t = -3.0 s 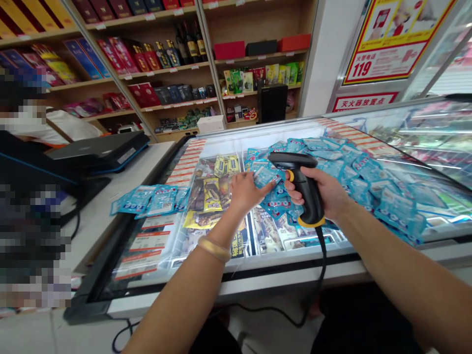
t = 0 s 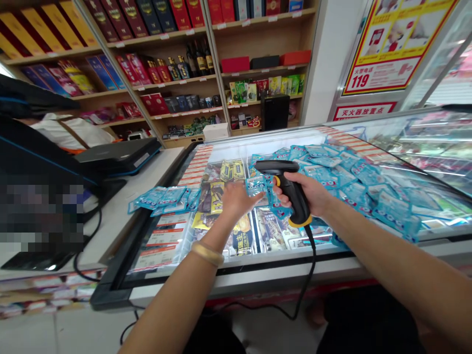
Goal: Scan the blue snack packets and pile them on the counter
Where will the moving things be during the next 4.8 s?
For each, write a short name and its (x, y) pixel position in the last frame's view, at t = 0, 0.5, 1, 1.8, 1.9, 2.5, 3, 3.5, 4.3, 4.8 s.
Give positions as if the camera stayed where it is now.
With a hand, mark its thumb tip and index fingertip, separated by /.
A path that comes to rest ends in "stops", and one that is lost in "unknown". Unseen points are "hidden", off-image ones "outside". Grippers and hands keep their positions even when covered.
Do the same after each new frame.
black and yellow barcode scanner: (291, 187) (289, 192) (287, 197) (283, 198) (277, 197) (235, 210) (269, 182) (284, 186) stops
blue snack packet: (257, 189) (243, 181) (237, 181) (226, 176) (213, 176) (159, 197) stops
blue snack packet: hidden hidden hidden (250, 190) (250, 190) (250, 190) (250, 190) (250, 183) (249, 180) (243, 178)
left hand: (262, 195)/(245, 189) (236, 180)/(234, 181) (234, 177)/(235, 179) (228, 174)/(229, 176) (216, 174)/(215, 174) (161, 196)/(152, 195) (221, 180)/(216, 177) (254, 193)/(243, 189) (250, 189)/(244, 186) (244, 186)/(238, 183)
right hand: (280, 177)/(277, 183) (281, 180)/(276, 188) (275, 187)/(273, 196) (271, 188)/(269, 197) (265, 188)/(263, 196) (222, 200)/(224, 209) (259, 171)/(256, 178) (277, 176)/(274, 183) (275, 179)/(273, 187) (274, 178)/(271, 186)

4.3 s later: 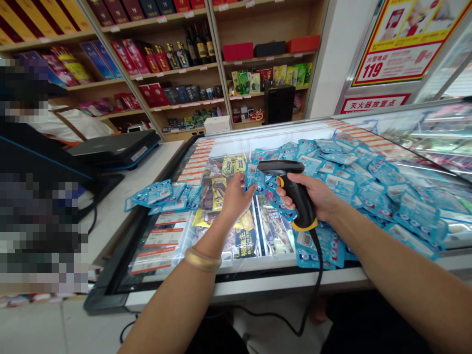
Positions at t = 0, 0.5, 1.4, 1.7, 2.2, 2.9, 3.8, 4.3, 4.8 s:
black and yellow barcode scanner: (294, 189) (293, 188) (243, 199) (277, 187) (433, 281) (412, 322) (378, 316) (256, 283) (209, 262)
blue snack packet: (254, 177) (248, 175) (156, 191) (161, 190) stops
blue snack packet: (313, 247) (313, 247) (313, 247) (313, 247) (319, 234) (305, 231) (309, 253) (164, 234) (156, 233)
left hand: (255, 186)/(248, 182) (248, 183)/(242, 179) (183, 192)/(180, 183) (205, 188)/(203, 176) (322, 237)/(292, 214) (293, 229)/(280, 213) (295, 238)/(288, 231) (160, 231)/(161, 219) (161, 237)/(159, 225)
right hand: (284, 176)/(281, 185) (283, 176)/(280, 184) (230, 187)/(230, 196) (264, 170)/(258, 182) (435, 262)/(391, 253) (414, 311)/(380, 293) (378, 306)/(349, 289) (241, 267)/(240, 267) (197, 243)/(198, 255)

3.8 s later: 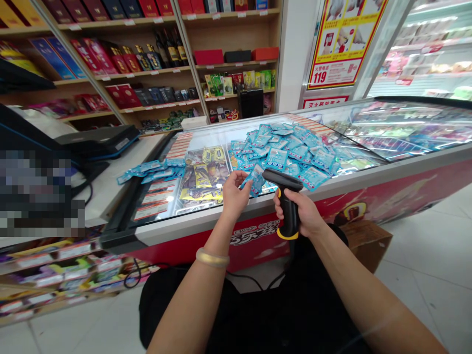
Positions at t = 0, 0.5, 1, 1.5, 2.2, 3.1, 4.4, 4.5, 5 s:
black and yellow barcode scanner: (287, 200) (223, 197) (193, 200) (259, 193) (294, 193) (281, 190) (266, 185) (294, 185) (351, 189)
blue snack packet: (254, 180) (158, 190) (150, 195) (147, 196) stops
blue snack packet: (279, 184) (279, 184) (279, 184) (268, 180) (253, 175) (246, 174) (163, 191) stops
left hand: (251, 181)/(247, 178) (152, 192)/(151, 186) (152, 202)/(149, 196) (218, 184)/(215, 180) (254, 186)/(244, 177) (245, 183)/(237, 170) (210, 181)/(210, 173) (241, 177)/(240, 169) (318, 182)/(299, 172)
right hand: (283, 191)/(278, 196) (213, 186)/(213, 193) (184, 187)/(185, 196) (252, 184)/(250, 188) (291, 183)/(285, 188) (276, 181)/(272, 187) (262, 175)/(258, 181) (291, 175)/(284, 179) (353, 179)/(342, 183)

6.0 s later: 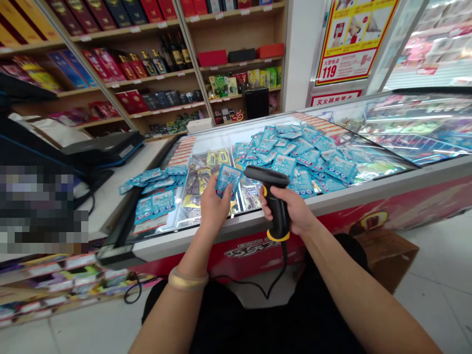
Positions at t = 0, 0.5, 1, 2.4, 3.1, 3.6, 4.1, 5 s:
black and yellow barcode scanner: (274, 198) (257, 200) (230, 201) (342, 189) (323, 193) (310, 194) (238, 204) (284, 194)
blue snack packet: (228, 179) (222, 184) (165, 190) (138, 209) stops
blue snack packet: (284, 165) (284, 165) (284, 165) (284, 165) (280, 169) (269, 170) (171, 189) (167, 202)
left hand: (231, 187)/(227, 182) (224, 188)/(221, 184) (165, 194)/(153, 187) (283, 170)/(268, 163) (279, 179)/(271, 170) (267, 177)/(259, 169) (166, 195)/(156, 186) (216, 184)/(211, 174)
right hand: (269, 189)/(263, 194) (248, 191)/(248, 199) (220, 194)/(222, 199) (340, 178)/(329, 181) (321, 184)/(309, 188) (308, 184)/(297, 189) (230, 194)/(228, 200) (281, 183)/(273, 187)

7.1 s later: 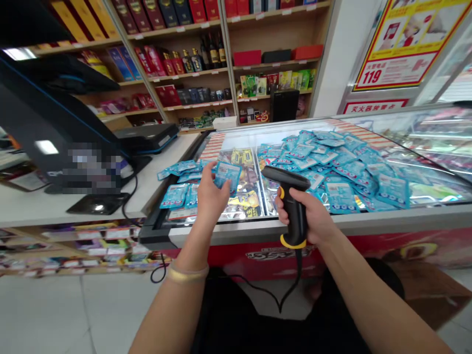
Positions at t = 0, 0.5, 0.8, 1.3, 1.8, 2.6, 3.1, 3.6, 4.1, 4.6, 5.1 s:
black and yellow barcode scanner: (292, 202) (236, 209) (246, 208) (402, 218) (412, 216) (380, 216) (340, 208) (258, 205) (295, 200) outside (450, 213)
blue snack packet: (227, 176) (181, 195) (180, 194) (180, 194) (180, 194) (180, 194) (180, 194) (180, 194) (180, 194) hidden hidden
blue snack packet: (341, 196) (341, 196) (341, 196) (341, 196) (341, 196) (337, 181) (272, 176) (194, 198) (177, 204) stops
blue snack packet: (393, 190) (393, 190) (393, 190) (393, 190) (393, 190) (393, 190) (393, 190) (393, 190) (393, 190) (395, 186) (360, 186)
left hand: (228, 181)/(218, 164) (183, 198)/(174, 190) (183, 189)/(175, 179) (320, 190)/(307, 179) (339, 203)/(320, 179) (324, 188)/(321, 185) (264, 184)/(259, 178) (201, 196)/(198, 190) (225, 184)/(220, 175) (397, 196)/(402, 179) (371, 202)/(374, 198)
right hand: (288, 190)/(280, 196) (226, 196)/(226, 203) (240, 196)/(238, 202) (405, 206)/(382, 206) (414, 208)/(395, 208) (377, 206)/(360, 209) (337, 200)/(325, 201) (251, 192)/(250, 199) (294, 188)/(284, 192) outside/(451, 208) (457, 202)/(430, 203)

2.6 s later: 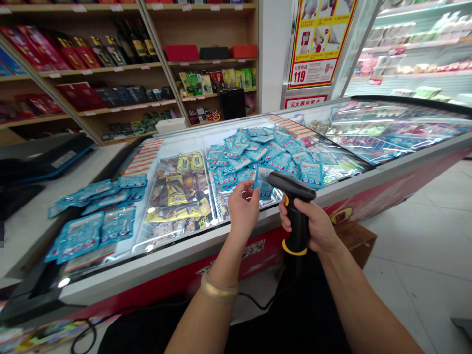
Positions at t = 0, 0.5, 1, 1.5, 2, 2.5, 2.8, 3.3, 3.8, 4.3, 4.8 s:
black and yellow barcode scanner: (296, 207) (262, 209) (185, 225) (221, 210) (355, 193) (342, 191) (324, 193) (312, 194) (303, 197) (267, 215) (210, 222)
blue snack packet: (264, 180) (199, 188) (106, 235) (75, 252) stops
blue snack packet: (311, 173) (311, 173) (311, 173) (311, 173) (312, 174) (291, 178) (276, 183) (262, 181) (250, 182) (236, 184) (136, 202)
left hand: (258, 188)/(256, 185) (196, 197)/(191, 192) (120, 229)/(118, 221) (148, 208)/(140, 197) (314, 182)/(316, 167) (299, 191)/(303, 186) (284, 201)/(288, 189) (267, 195)/(272, 180) (257, 190)/(245, 175) (241, 191)/(238, 190) (138, 206)/(116, 191)
right hand: (291, 199)/(284, 203) (256, 202)/(252, 204) (172, 214)/(177, 220) (215, 199)/(213, 204) (358, 184)/(342, 187) (344, 182)/(331, 185) (324, 183)/(313, 186) (311, 184)/(301, 188) (301, 188)/(292, 191) (260, 206)/(257, 213) (200, 213)/(202, 217)

